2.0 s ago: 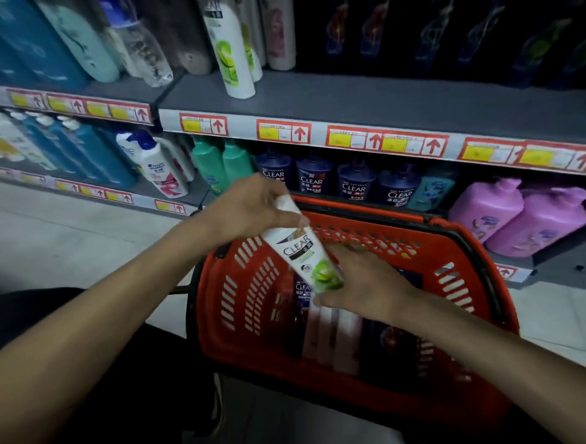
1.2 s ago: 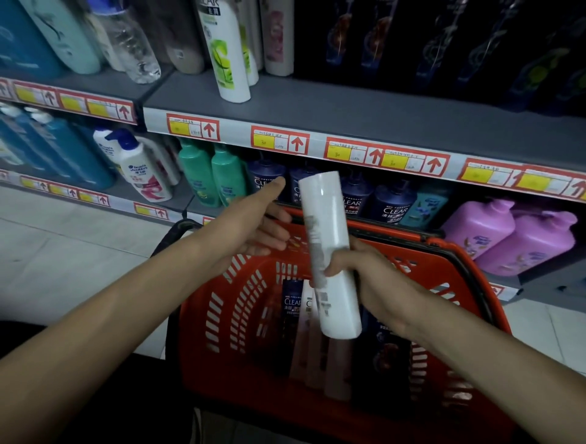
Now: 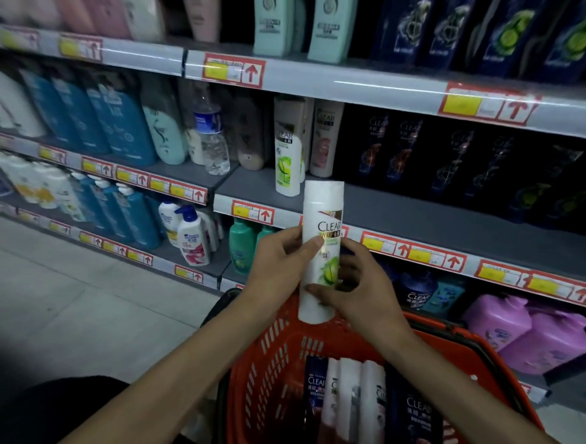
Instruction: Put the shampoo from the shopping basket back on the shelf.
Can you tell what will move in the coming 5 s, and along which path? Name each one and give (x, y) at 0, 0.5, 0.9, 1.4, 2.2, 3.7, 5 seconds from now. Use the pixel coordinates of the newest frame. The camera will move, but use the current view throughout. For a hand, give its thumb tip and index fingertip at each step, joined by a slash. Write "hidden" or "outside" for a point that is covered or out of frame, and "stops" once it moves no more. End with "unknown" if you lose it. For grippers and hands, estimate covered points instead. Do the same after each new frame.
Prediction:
white Clear shampoo bottle with green label: (320, 252) (297, 169) (284, 148) (281, 154) stops
white Clear shampoo bottle with pink label: (372, 405) (372, 405) (372, 405) (372, 405) (372, 405) (391, 428) (388, 327)
left hand: (317, 240)/(322, 230) (284, 174)/(282, 160) (269, 175)/(269, 150) (269, 187)/(270, 156) (312, 257)/(303, 211) (388, 400)/(372, 389) (379, 273)/(360, 287)
right hand: (307, 289)/(331, 238) (281, 208)/(301, 188) (271, 181)/(292, 161) (272, 186)/(291, 172) (333, 272)/(355, 217) (440, 429)/(423, 406) (359, 349)/(371, 318)

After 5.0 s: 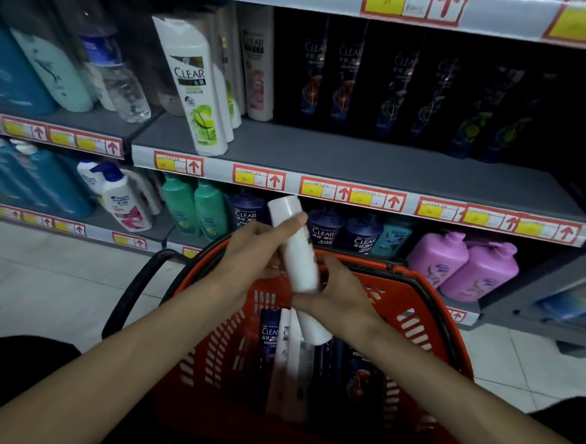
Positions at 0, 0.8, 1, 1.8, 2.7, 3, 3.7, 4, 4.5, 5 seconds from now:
white Clear shampoo bottle with pink label: (300, 270) (323, 238) (313, 227) (287, 145) (262, 73) (263, 70) (258, 83) stops
left hand: (303, 216)/(290, 234) (322, 221)/(321, 220) (326, 223)/(322, 210) (270, 139)/(274, 129) (253, 130)/(247, 96) (252, 135)/(246, 101) (265, 147)/(251, 110) (280, 214)/(268, 157) (303, 341)/(296, 291) (323, 332)/(293, 325)
right hand: (290, 297)/(304, 265) (304, 258)/(312, 236) (290, 249)/(316, 223) (273, 193)/(280, 172) (253, 109)/(271, 110) (251, 105)/(271, 107) (276, 159)/(313, 117) (300, 230)/(333, 161) (348, 388)/(331, 327) (366, 386)/(352, 363)

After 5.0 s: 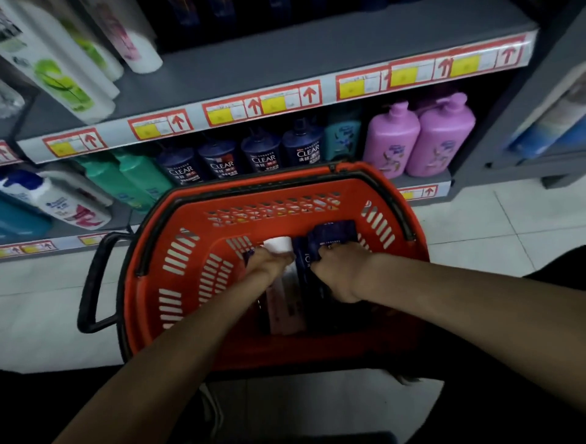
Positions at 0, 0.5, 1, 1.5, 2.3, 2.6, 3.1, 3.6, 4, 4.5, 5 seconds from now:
white Clear shampoo bottle with pink label: (287, 286) (275, 284) (192, 229) (170, 188) (184, 162) (171, 149) (105, 90) (31, 39) (38, 7) outside (82, 5)
left hand: (297, 253)/(273, 257) (290, 258)/(269, 258) (233, 213)/(217, 208) (211, 160)/(221, 184) (162, 142)/(191, 156) (173, 134)/(188, 139) (151, 118)/(163, 110) (66, 68)/(71, 51) (83, 64)/(59, 24) (124, 87)/(91, 36) (127, 87)/(87, 35)
right hand: (336, 285)/(322, 270) (333, 283)/(321, 266) (258, 282)/(256, 235) (248, 237)/(245, 204) (256, 178)/(236, 182) (230, 170)/(213, 162) (166, 130)/(166, 96) (95, 82)/(84, 36) (92, 58)/(77, 9) (106, 36)/(111, 3) (111, 43)/(127, 14)

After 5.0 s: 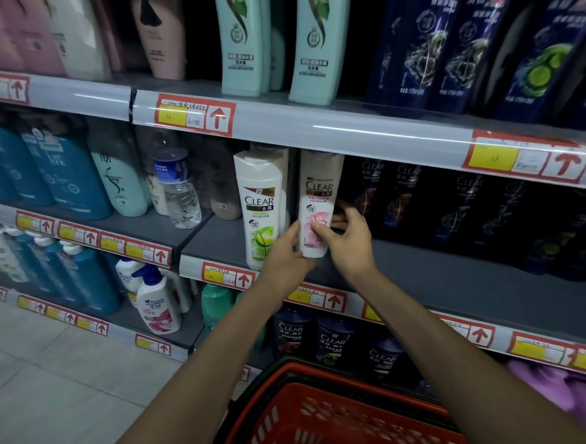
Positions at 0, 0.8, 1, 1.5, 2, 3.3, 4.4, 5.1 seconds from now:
white Clear shampoo bottle with pink label: outside outside outside outside outside outside outside (420, 409)
left hand: (313, 263)/(318, 228) (346, 343)/(330, 278) (366, 388)/(343, 298) outside/(379, 410) outside outside (391, 385)/(363, 402) (422, 392)/(404, 385)
right hand: (313, 224)/(330, 208) (346, 328)/(371, 267) (368, 367)/(398, 284) outside outside outside outside (384, 420)/(398, 360)

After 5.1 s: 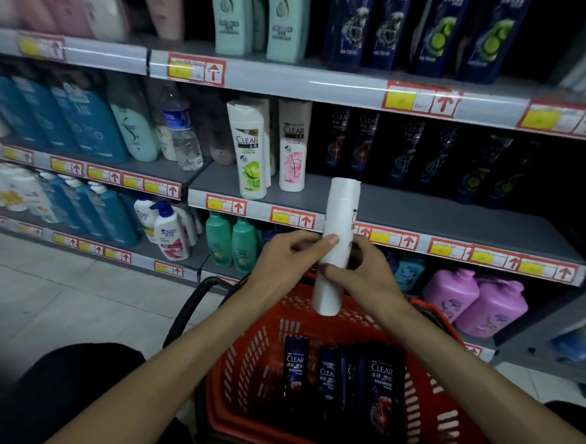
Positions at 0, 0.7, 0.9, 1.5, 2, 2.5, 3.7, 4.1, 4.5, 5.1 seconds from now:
white Clear shampoo bottle with pink label: (336, 247) (300, 187) (299, 168) (288, 149) (286, 153) stops
dark blue Clear shampoo bottle: (382, 395) (382, 395) (382, 395) (382, 395) (382, 395) (382, 395) (388, 394) (390, 397) (396, 397) (374, 344)
left hand: (336, 236)/(333, 244) (294, 184)/(290, 182) (285, 176)/(281, 174) (277, 186)/(283, 162) (280, 196)/(276, 166) (289, 214)/(279, 186) (373, 400)/(364, 372) (392, 383)/(375, 378) (396, 385)/(378, 380) (371, 330)/(362, 320)
right hand: (322, 267)/(336, 239) (295, 221)/(299, 202) (287, 204)/(298, 183) (276, 177)/(291, 157) (274, 180)/(293, 165) (300, 216)/(324, 181) (389, 427)/(395, 389) (396, 429)/(389, 396) (417, 435)/(398, 401) (371, 364)/(373, 326)

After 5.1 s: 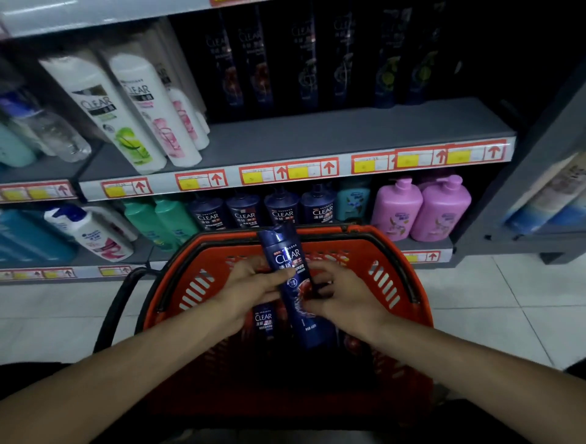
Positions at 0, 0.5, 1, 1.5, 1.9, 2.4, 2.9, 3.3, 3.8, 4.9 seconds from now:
dark blue Clear shampoo bottle: (297, 287) (240, 246) (282, 254) (265, 228) (247, 216) (228, 166) (225, 107) (220, 87) (213, 74) (202, 71)
left hand: (296, 274)/(290, 265) (266, 240)/(258, 244) (242, 213)/(265, 245) (249, 212)/(266, 214) (249, 202)/(260, 200) (227, 161)/(245, 161) (225, 104)/(231, 114) (222, 102)/(224, 104) (233, 92)/(219, 95) (269, 215)/(256, 163)
right hand: (303, 306)/(300, 268) (259, 289)/(259, 240) (287, 277)/(280, 262) (267, 229)/(272, 215) (294, 218)/(282, 196) (239, 208)/(249, 187) (217, 152)/(237, 141) (213, 121)/(233, 106) (230, 107)/(235, 114) (289, 228)/(297, 152)

